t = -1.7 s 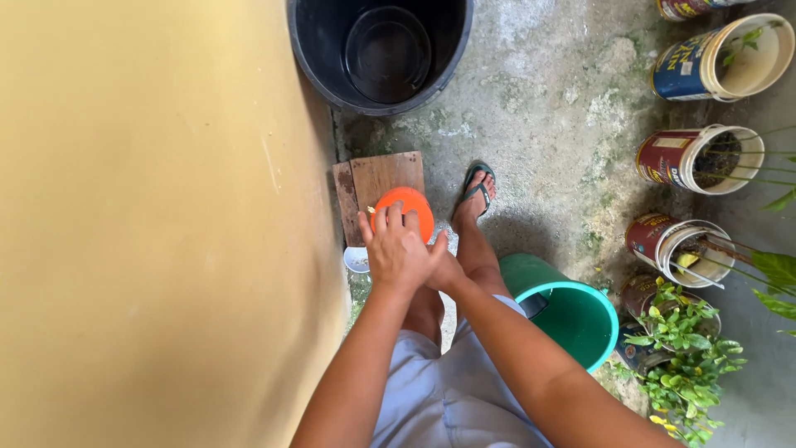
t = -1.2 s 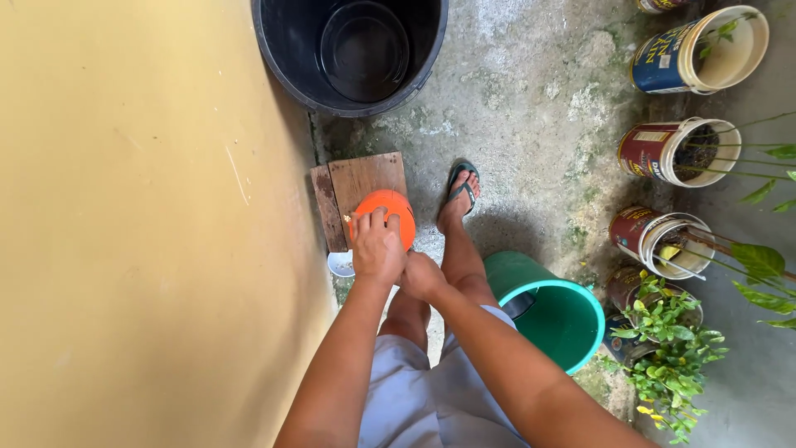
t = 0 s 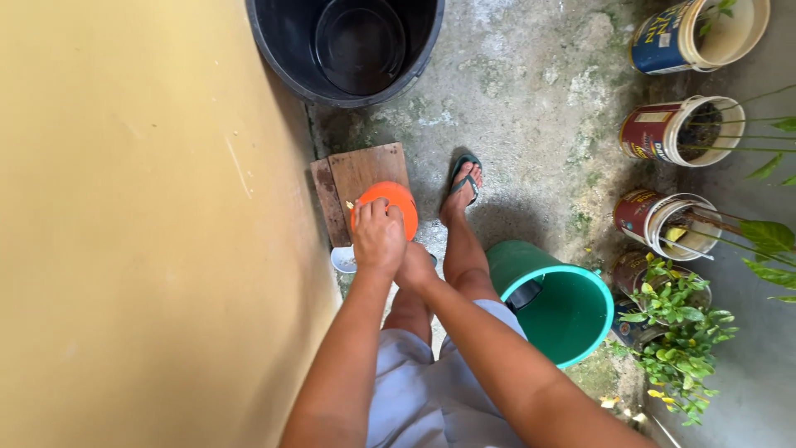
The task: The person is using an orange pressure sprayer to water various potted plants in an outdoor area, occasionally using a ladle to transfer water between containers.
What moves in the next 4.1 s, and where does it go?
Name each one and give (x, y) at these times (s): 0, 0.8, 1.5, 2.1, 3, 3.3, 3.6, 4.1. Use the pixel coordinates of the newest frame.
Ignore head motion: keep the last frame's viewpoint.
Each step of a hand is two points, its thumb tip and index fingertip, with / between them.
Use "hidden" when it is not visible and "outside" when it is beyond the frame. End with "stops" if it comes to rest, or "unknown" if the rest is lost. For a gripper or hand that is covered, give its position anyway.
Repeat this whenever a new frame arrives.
left hand: (396, 216)/(393, 211) (422, 227)/(414, 201) (414, 217)/(392, 209) (399, 230)/(394, 206) (404, 224)/(407, 211) (412, 234)/(414, 211) (432, 226)/(410, 211) (434, 216)/(410, 211)
right hand: (389, 263)/(391, 256) (400, 234)/(398, 231) (383, 255)/(388, 248) (391, 241)/(395, 236) (387, 254)/(390, 244) (395, 246)/(399, 241) (398, 254)/(404, 248) (390, 251)/(393, 236)

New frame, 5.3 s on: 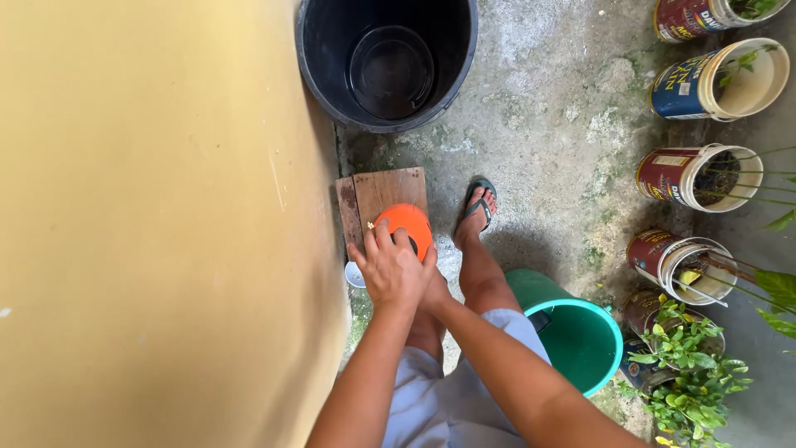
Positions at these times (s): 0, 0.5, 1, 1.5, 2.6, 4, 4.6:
orange pressure sprayer: (402, 238) (401, 243) (395, 248) (399, 244) (417, 248) (410, 243) (419, 250)
left hand: (432, 248)/(398, 234) (413, 250)/(408, 236) (402, 292)/(400, 259) (451, 276)/(414, 252) (434, 316)/(432, 272) (430, 267)/(438, 243) (453, 273)/(426, 253)
right hand: (398, 281)/(403, 267) (399, 291)/(400, 278) (400, 283)/(407, 279) (402, 294)/(401, 278) (421, 283)/(426, 273) (418, 284)/(422, 274) (413, 286)/(413, 271)

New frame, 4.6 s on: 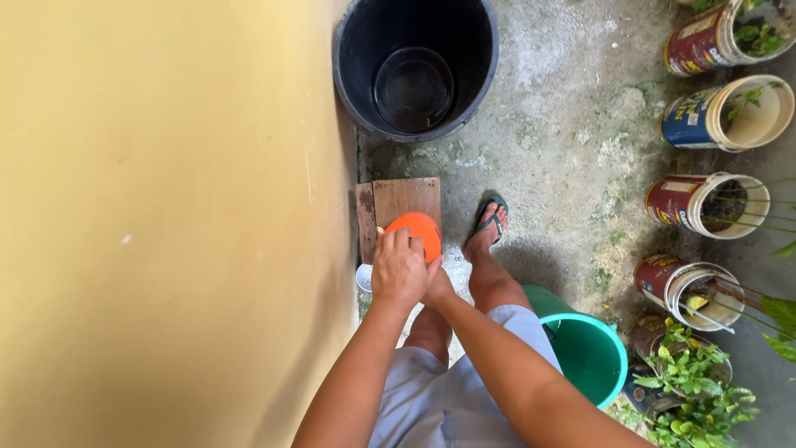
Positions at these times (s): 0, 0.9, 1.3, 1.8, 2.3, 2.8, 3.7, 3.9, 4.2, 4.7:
left hand: (441, 262)/(417, 244) (412, 259)/(407, 240) (424, 277)/(423, 250) (446, 274)/(419, 252) (438, 270)/(416, 253) (410, 271)/(414, 257) (462, 283)/(424, 263) (455, 273)/(421, 253) (447, 261)/(416, 248) (425, 258)/(429, 246)
right hand: (404, 282)/(405, 268) (398, 285)/(401, 284) (411, 282)/(423, 268) (404, 293)/(401, 275) (396, 296)/(394, 277) (408, 282)/(411, 275) (408, 292)/(408, 282) (407, 297)/(406, 283) (401, 294)/(403, 284) (410, 286)/(413, 281)

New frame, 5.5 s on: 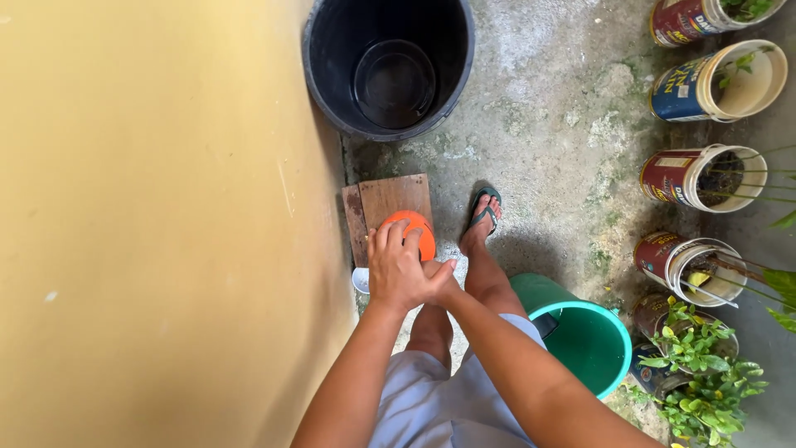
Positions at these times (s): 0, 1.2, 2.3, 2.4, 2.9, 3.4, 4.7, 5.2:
orange pressure sprayer: (404, 244) (415, 250) (420, 264) (422, 259) (420, 246) (431, 251) stops
left hand: (454, 264)/(418, 232) (418, 287)/(419, 270) (467, 277)/(434, 246) (462, 278)/(431, 252) (444, 277)/(452, 255) (510, 298)/(477, 254) (437, 288)/(446, 267) (492, 330)/(473, 276)
right hand: (412, 290)/(417, 284) (426, 289)/(429, 284) (426, 304)/(422, 293) (425, 306)/(423, 294) (431, 289)/(434, 280) (427, 283)/(427, 270) (429, 295)/(434, 294) (438, 278)/(439, 274)

